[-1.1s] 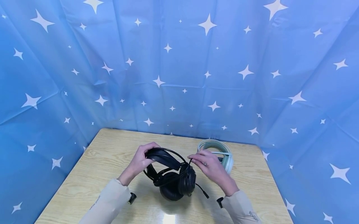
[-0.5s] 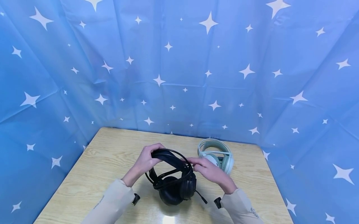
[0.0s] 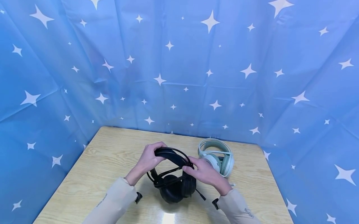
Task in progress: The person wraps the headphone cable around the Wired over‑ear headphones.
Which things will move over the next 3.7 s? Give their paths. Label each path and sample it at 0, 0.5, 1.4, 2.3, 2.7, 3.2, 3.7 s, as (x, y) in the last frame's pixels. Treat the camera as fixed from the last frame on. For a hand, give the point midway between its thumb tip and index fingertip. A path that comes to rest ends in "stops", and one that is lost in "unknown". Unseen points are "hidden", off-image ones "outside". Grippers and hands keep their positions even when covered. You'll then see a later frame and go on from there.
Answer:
black wired over-ear headphones: (173, 175) (174, 174) (176, 172) (179, 158) (175, 157) (172, 158) (171, 157)
left hand: (171, 155) (174, 153) (181, 147) (167, 148) (167, 153) (162, 155) (164, 156)
right hand: (189, 168) (189, 167) (190, 168) (195, 156) (190, 153) (185, 153) (187, 150)

